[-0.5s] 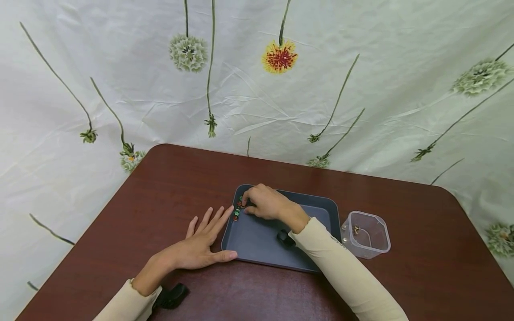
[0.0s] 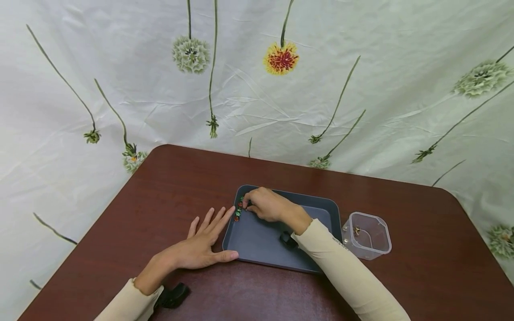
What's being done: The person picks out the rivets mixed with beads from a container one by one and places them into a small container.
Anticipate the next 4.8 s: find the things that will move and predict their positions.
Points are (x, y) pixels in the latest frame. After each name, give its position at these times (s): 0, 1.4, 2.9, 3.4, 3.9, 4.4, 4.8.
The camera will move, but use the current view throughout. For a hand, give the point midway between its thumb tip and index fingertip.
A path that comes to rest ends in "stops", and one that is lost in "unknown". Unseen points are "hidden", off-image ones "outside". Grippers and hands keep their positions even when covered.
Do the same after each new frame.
small metal rivet: (246, 209) (285, 202) hidden hidden hidden hidden hidden
right hand: (235, 209) (276, 201) (352, 221) (334, 219) (300, 214) (266, 204) (243, 202)

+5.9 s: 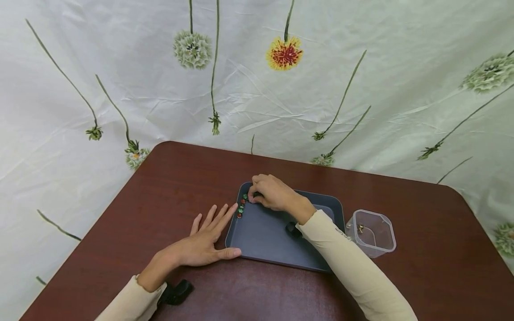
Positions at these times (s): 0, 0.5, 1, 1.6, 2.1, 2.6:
small metal rivet: hidden hidden hidden (248, 202) (260, 199) hidden

